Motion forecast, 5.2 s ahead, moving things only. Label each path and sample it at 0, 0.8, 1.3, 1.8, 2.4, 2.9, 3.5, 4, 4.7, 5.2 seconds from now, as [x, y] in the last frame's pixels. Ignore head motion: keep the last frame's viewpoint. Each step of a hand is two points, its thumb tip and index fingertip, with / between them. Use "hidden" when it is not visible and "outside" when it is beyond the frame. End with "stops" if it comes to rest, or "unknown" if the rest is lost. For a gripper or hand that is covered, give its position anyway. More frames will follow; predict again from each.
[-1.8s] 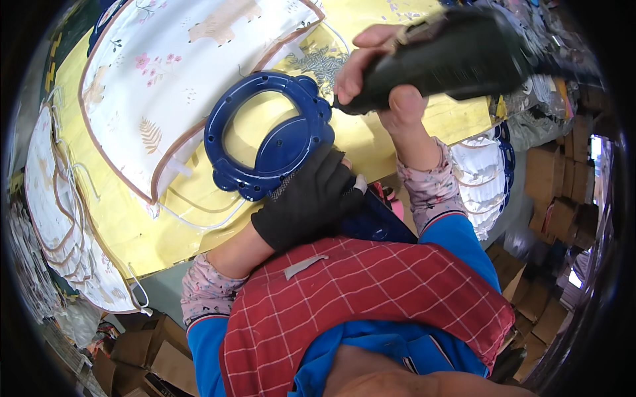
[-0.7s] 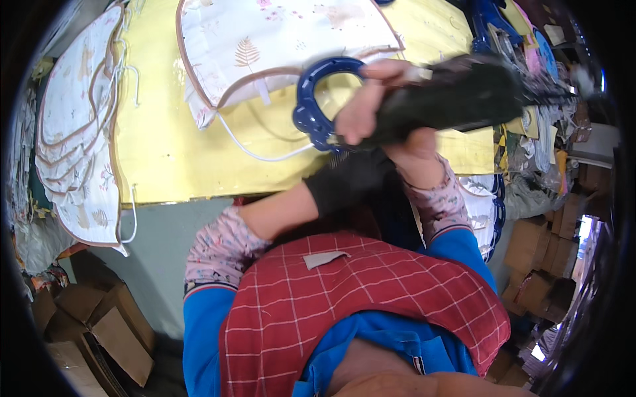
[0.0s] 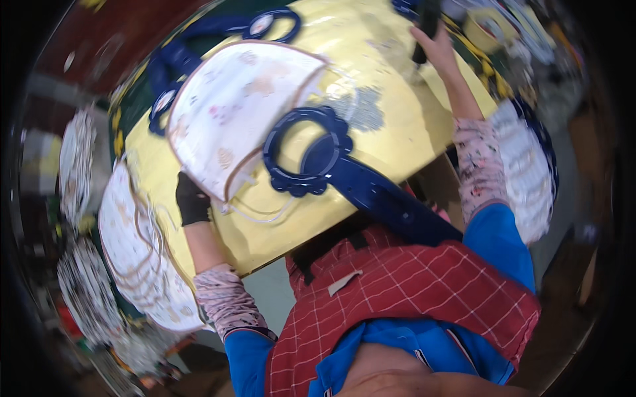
dark green electric screwdriver: [426, 25] [419, 45] stops
navy plastic ring handle: [340, 171] [531, 255] [515, 223] [483, 232] hidden hidden hidden hidden hidden hidden
white printed fabric canopy: [238, 109] [500, 199] [494, 187] [481, 186] hidden hidden hidden hidden hidden hidden
navy plastic ring handle: [184, 55] [184, 55] [184, 55] [184, 55] [204, 85] [252, 171] [404, 128] [387, 159] [365, 178] [331, 198]
white printed fabric canopy: [124, 218] [124, 218] [124, 218] [124, 218] [124, 218] [124, 218] [122, 236] [233, 188] [226, 158] [239, 141]
left hand: [187, 169]/[193, 163] [491, 137]/[510, 126] [476, 157]/[483, 147] [367, 146]/[373, 133] [237, 119]/[228, 111] [185, 239]/[203, 230] [132, 222]/[127, 223] [327, 230]/[332, 209] [295, 247]/[286, 224] [308, 153]/[298, 140]
right hand: [412, 28]/[425, 16] [572, 277]/[583, 270] [532, 214]/[545, 213] [487, 239]/[496, 234] [482, 240]/[489, 240] [330, 108]/[289, 100] [441, 155]/[418, 146] [388, 154]/[385, 163] [366, 182]/[360, 171] [349, 137]/[345, 125]

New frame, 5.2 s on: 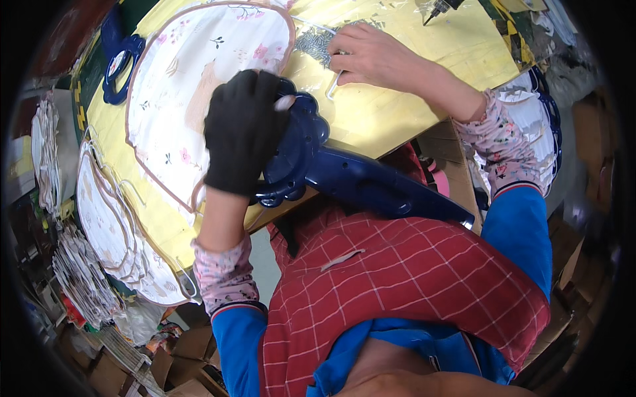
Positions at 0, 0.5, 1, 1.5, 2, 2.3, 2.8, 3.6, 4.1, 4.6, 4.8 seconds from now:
dark green electric screwdriver: [446, 5] [446, 5] [446, 5] [446, 5] [446, 5] [446, 5] [446, 5] outside [486, 22] [423, 22] [412, 22]
navy plastic ring handle: [318, 167] [316, 190] [327, 166] [330, 160] [330, 160] [330, 160] [330, 160] [325, 156] [339, 146] stops
white printed fabric canopy: [199, 89] [213, 82] [201, 78] [204, 96] stops
left hand: [286, 101]/[273, 83] [284, 114]/[262, 133] [301, 82]/[288, 83] [323, 69]/[330, 63] [227, 176]/[223, 170] [270, 211]/[257, 210] [269, 207]/[260, 205] [315, 208]/[308, 184] [366, 172]/[383, 157] stops
right hand: [342, 78]/[338, 63] [327, 121]/[346, 105] [346, 82]/[346, 71] [379, 73]/[381, 67] [388, 66]/[388, 60] [379, 76]/[377, 63] [339, 93]/[328, 84] outside [536, 48]/outside [475, 76]/outside [431, 68]/outside

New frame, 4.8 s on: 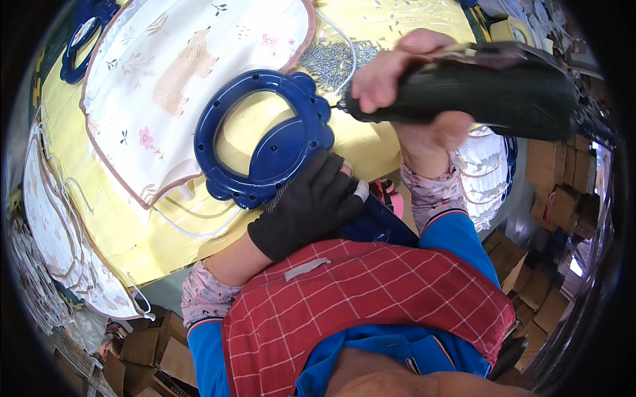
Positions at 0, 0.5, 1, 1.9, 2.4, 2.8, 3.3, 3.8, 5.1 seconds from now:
dark green electric screwdriver: [462, 89] [412, 158] [326, 168] [485, 32] stops
navy plastic ring handle: [313, 167] [311, 152] [301, 144] [303, 147] [486, 201] [496, 232] [401, 130] hidden hidden
white printed fabric canopy: [177, 79] [177, 79] [177, 79] [174, 46] outside [489, 187] [476, 212] [476, 212] hidden
navy plastic ring handle: [91, 18] [91, 18] [91, 18] [91, 18] [91, 18] [91, 18] [91, 18] [91, 18] [291, 234]
left hand: [341, 200]/[363, 188] [358, 184]/[351, 155] [366, 167]/[361, 136] [102, 128]/[106, 109] unknown
right hand: [471, 148]/[385, 25] [359, 317]/[233, 138] [267, 277]/[224, 233] [418, 224]/[399, 190] [485, 268]/[527, 237] [494, 234]/[515, 240] [411, 147]/[411, 143] [419, 184]/[417, 173] [311, 271]/[266, 249]

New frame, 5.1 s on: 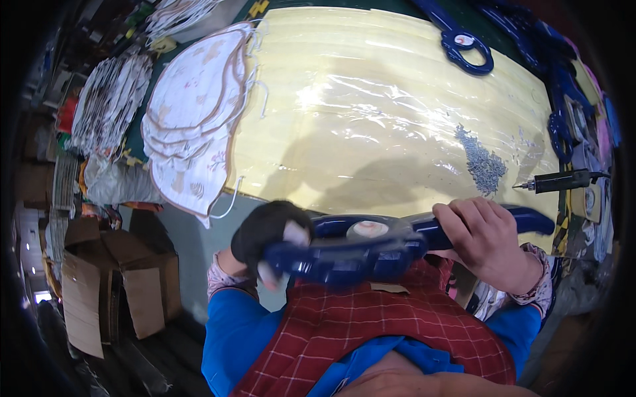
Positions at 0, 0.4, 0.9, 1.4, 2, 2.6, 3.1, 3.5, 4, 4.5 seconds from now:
navy plastic ring handle: [417, 236] [496, 211] [465, 217] [467, 212] [406, 208] [421, 222] [409, 222] [434, 207] stops
white printed fabric canopy: [197, 79] [195, 83] [339, 115] [371, 135] [382, 99] [408, 106] [390, 89] [392, 104] stops
left hand: [280, 276]/[306, 236] [224, 111]/[221, 103] [375, 199]/[388, 177] [406, 230]/[417, 209] [376, 170]/[385, 158] [437, 165]/[415, 164] [437, 155]/[421, 153] [474, 191]/[480, 190] [457, 173]/[468, 168] [357, 207]/[354, 196]
right hand: [441, 245]/[439, 209] [487, 244]/[493, 216] [470, 215]/[462, 214] [466, 212]/[464, 209] [455, 174]/[462, 166] [446, 191]/[461, 186] [440, 180]/[447, 179] [490, 201]/[491, 199] [486, 194]/[488, 190] [466, 176]/[464, 166]

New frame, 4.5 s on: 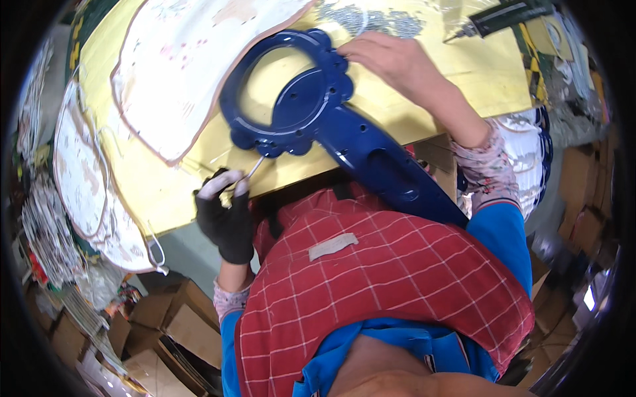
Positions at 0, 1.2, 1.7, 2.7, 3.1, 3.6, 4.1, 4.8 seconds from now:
dark green electric screwdriver: [505, 16] [508, 31] [472, 11] [230, 160] [448, 11] outside [553, 31] [553, 31]
navy plastic ring handle: [330, 124] [347, 125] [344, 122] [330, 107] [341, 115] [349, 112] [349, 112] [515, 242]
white printed fabric canopy: [194, 55] [194, 55] [194, 55] [194, 55] [194, 55] [201, 3] outside [523, 182]
left hand: [244, 180]/[227, 178] [370, 159]/[395, 144] [370, 158]/[395, 144] [381, 129]/[389, 116] [358, 160]/[366, 132] [149, 107]/[142, 84] [154, 111]/[125, 85] unknown
right hand: [361, 59]/[350, 48] [519, 37]/outside [460, 40]/outside [266, 201]/[225, 130] [481, 31]/outside outside [413, 7]/outside [519, 308]/[540, 307]

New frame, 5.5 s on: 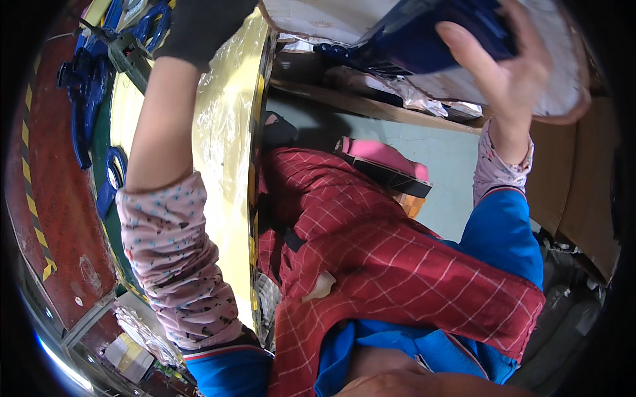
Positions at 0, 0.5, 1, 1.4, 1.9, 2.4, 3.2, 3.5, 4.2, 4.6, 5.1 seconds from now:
navy plastic ring handle: [407, 45] [367, 51] [313, 58] [312, 65] hidden hidden hidden hidden [341, 70] stops
white printed fabric canopy: [338, 20] [422, 51] [373, 66] [373, 66] [380, 79] [348, 85] [335, 84] [358, 78] [364, 73] [359, 69] [366, 67]
left hand: outside [250, 9]/outside [192, 93]/[189, 70] [214, 170]/[209, 147] [344, 74]/[353, 66] [321, 94]/[318, 89] [311, 85]/[315, 84] [318, 83]/[319, 75] [325, 49]/[331, 47] [328, 45]/[333, 46] [332, 51]/[340, 52]
right hand: [441, 34]/[483, 4] [365, 27]/[399, 8] [311, 72]/[326, 56] [322, 79]/[328, 62] [396, 100]/[397, 96] [384, 133]/[383, 125] [389, 90]/[393, 79] [393, 105]/[399, 90] [365, 101]/[374, 105] [370, 99]/[376, 102] [373, 106]/[371, 102]

